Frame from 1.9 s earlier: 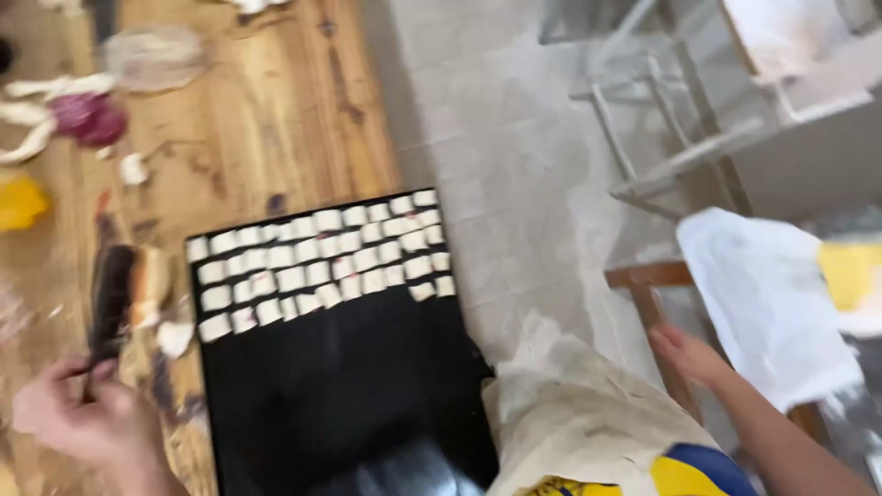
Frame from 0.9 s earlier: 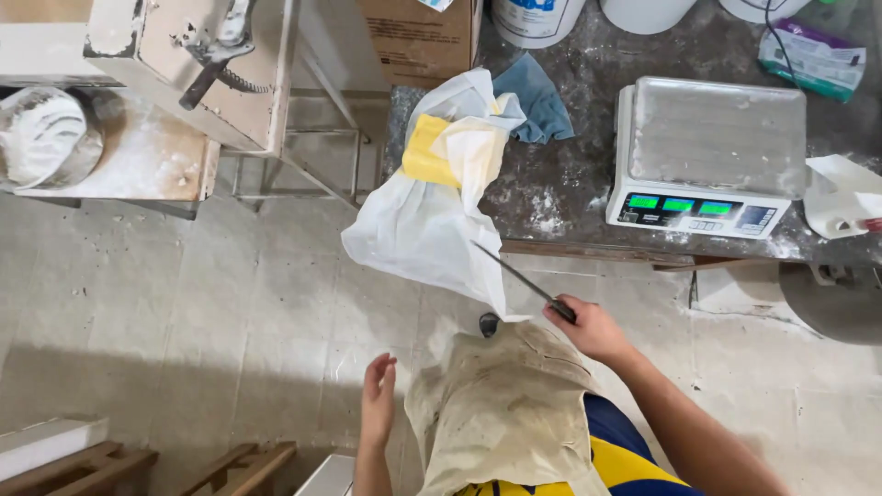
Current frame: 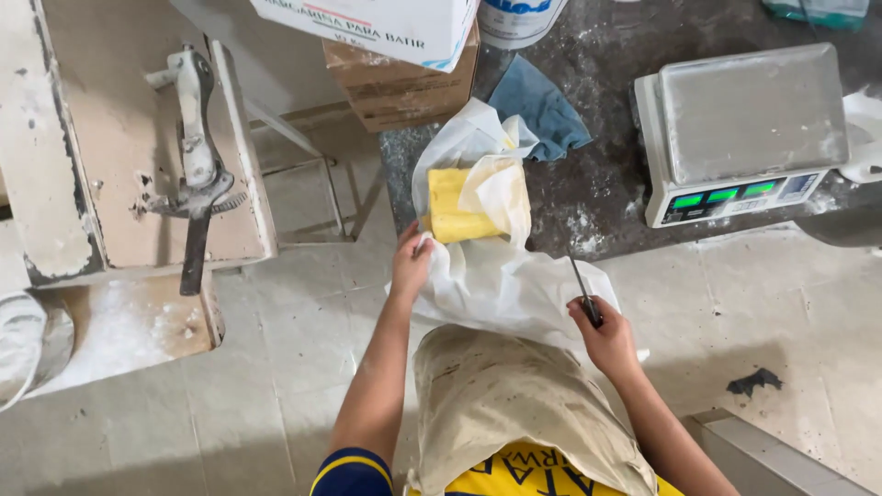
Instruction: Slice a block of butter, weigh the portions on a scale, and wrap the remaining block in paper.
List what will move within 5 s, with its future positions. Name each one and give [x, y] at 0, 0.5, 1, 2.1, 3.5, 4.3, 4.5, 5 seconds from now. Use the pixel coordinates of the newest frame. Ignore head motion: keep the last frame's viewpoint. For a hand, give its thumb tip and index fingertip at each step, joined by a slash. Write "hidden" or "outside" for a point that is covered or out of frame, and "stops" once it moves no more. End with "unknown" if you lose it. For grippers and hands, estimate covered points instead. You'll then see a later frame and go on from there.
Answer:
black-handled knife: [583, 289] [562, 182] [675, 145] [653, 154] [642, 155] [651, 160] [654, 166] [658, 167]
yellow butter block: [469, 204] [513, 192] [595, 176] [586, 173] [578, 167] [579, 177] stops
white plastic bag: [489, 262] [547, 281] [549, 255] [519, 256] stops
left hand: [429, 242]/[427, 232] [520, 253]/[509, 258] [506, 259]/[495, 261] [612, 181]/[594, 121] [626, 211]/[626, 186] [567, 193]/[568, 193] [517, 192]/[524, 193] [495, 198]/[502, 171]
right hand: [572, 309]/[573, 305] [513, 221]/[553, 200] [620, 178]/[642, 194] [620, 178]/[644, 183] [613, 186]/[635, 180] [621, 183]/[641, 182] [626, 182]/[645, 182] [634, 179]/[651, 181]

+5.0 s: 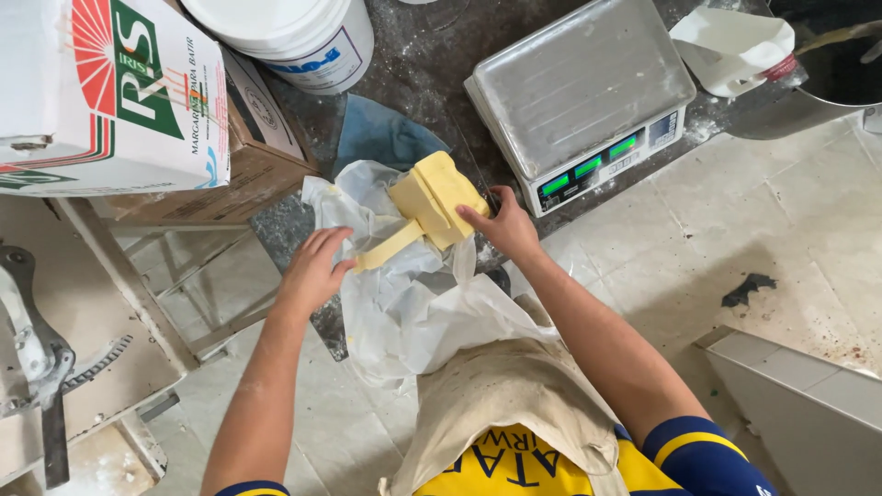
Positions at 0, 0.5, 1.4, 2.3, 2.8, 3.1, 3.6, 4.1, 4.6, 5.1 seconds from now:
black-handled knife: [485, 182] [545, 198] [578, 266] [501, 216] [521, 265] [496, 270] [491, 265] [462, 244] [414, 218] [435, 150]
yellow butter block: [440, 200] [469, 184] [464, 176] [417, 209] [414, 207] [422, 213] [420, 214] [366, 247] [371, 259] [373, 244]
white plastic bag: [411, 292] [411, 292] [411, 292] [411, 292] [411, 292] [411, 292] [411, 292] [411, 292] [378, 328] [379, 297]
left hand: [354, 260]/[352, 231] [489, 172]/[482, 154] [521, 189]/[508, 159] [412, 246]/[407, 218] [400, 256]/[396, 238] [441, 210]/[433, 188] [454, 186]/[441, 172] [373, 249]/[355, 208] [365, 294]/[378, 231] [348, 269]/[354, 239]
right hand: [459, 208]/[492, 192] [547, 246]/[552, 240] [562, 295]/[569, 307] [506, 247]/[510, 253] [549, 287]/[546, 292] [517, 282]/[516, 295] [511, 289]/[515, 291] [484, 273]/[496, 275] [410, 266]/[430, 258] [433, 213]/[445, 201]

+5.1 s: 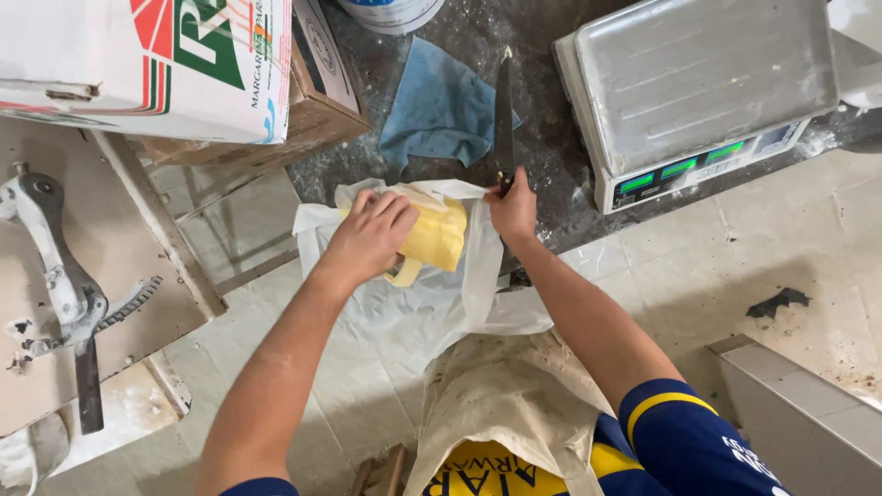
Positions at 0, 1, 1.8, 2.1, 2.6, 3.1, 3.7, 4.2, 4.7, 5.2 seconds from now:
black-handled knife: [504, 127] [613, 73] [557, 190] [554, 194] [501, 186] [511, 263] [557, 180] stops
yellow butter block: [425, 229] [461, 177] [484, 162] [483, 163] [480, 164] [454, 164] [450, 166] [447, 167] [447, 165] [455, 165]
white plastic bag: [420, 282] [454, 260] stops
flat butter slice: hidden hidden hidden hidden hidden [435, 247] [435, 247] [437, 244] [422, 249] [452, 287]
left hand: [393, 251]/[406, 222] [473, 196]/[462, 150] [474, 141]/[472, 136] [470, 141]/[470, 139] [471, 149]/[467, 142] [439, 150]/[444, 134] [434, 153]/[437, 146] [433, 153]/[436, 144] [432, 151]/[439, 135] [439, 150]/[443, 136]
right hand: [489, 197]/[504, 186] [606, 144]/[613, 150] [600, 225]/[624, 213] [593, 233]/[621, 221] [569, 215]/[535, 187] [545, 293]/[568, 285] [554, 246]/[568, 212] [448, 255]/[480, 240] [418, 265]/[435, 260] [474, 300]/[472, 287]

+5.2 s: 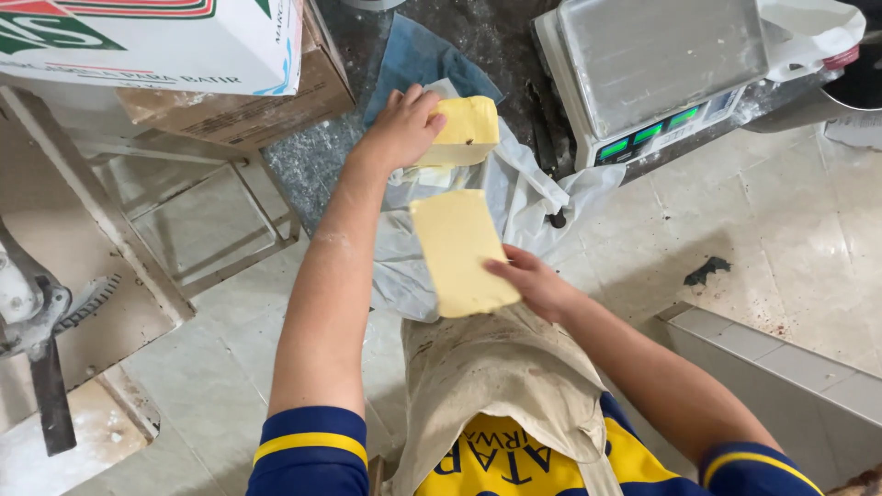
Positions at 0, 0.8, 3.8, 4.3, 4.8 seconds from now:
yellow butter block: [456, 131] [441, 136] hidden hidden [413, 108]
flat butter slice: [463, 254] [652, 33] stops
left hand: [442, 115]/[441, 104] [464, 99]/[446, 100] [574, 449]/[569, 454] [571, 459]/[566, 457] [516, 449]/[510, 446]
right hand: [487, 262]/[478, 255] [622, 159]/[631, 129] unknown

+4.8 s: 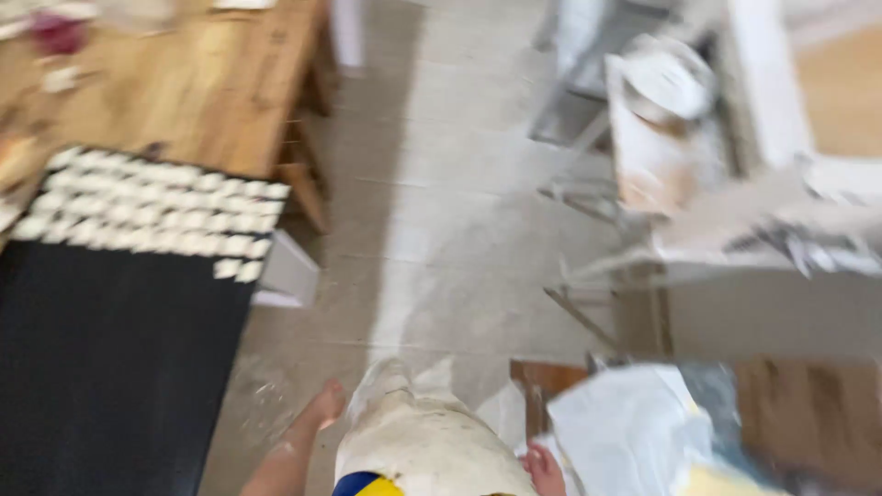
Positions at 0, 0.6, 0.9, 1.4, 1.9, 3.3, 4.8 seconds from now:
yellow butter block: [724, 482] [724, 482] [724, 482] [724, 482] [724, 482] outside outside
white plastic bag: [634, 434] [628, 453] [634, 456] [609, 446] [639, 468] stops
left hand: [348, 396]/[348, 389] [478, 383]/[474, 374] [441, 391]/[437, 385] [478, 382]/[475, 376] [489, 386]/[485, 382] [476, 383]/[472, 373] [524, 407]/[514, 399]

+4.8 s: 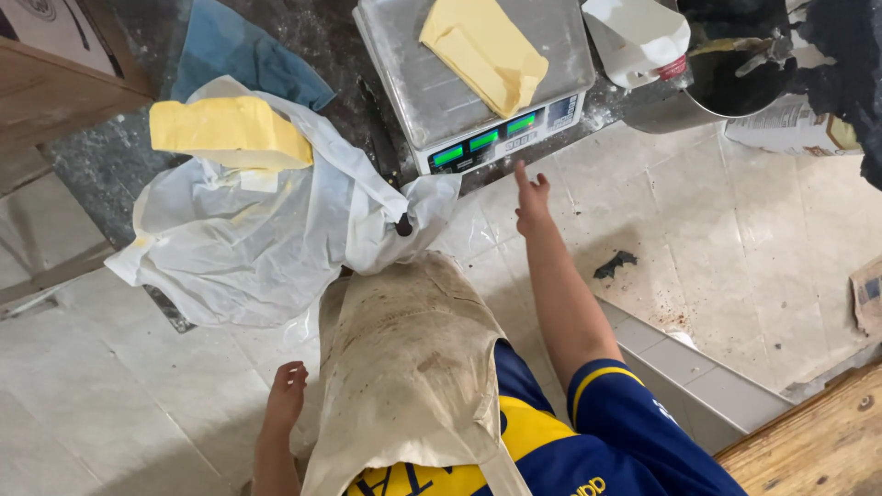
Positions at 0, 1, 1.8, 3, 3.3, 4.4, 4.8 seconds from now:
black-handled knife: [384, 158] [387, 173] [412, 202] [257, 140] [255, 141] [322, 162] [329, 168]
left hand: [300, 370]/[301, 366] [298, 358]/[301, 353] [251, 357]/[254, 351] [43, 82]/[36, 80] [59, 91]/[17, 76] [160, 121]/[127, 107] [165, 120]/[143, 105]
right hand: [522, 166]/[537, 178] [392, 225]/[408, 204] [425, 229]/[426, 233] [291, 152]/[315, 130] [288, 150]/[319, 134] [318, 163]/[317, 149] [320, 165]/[324, 157]

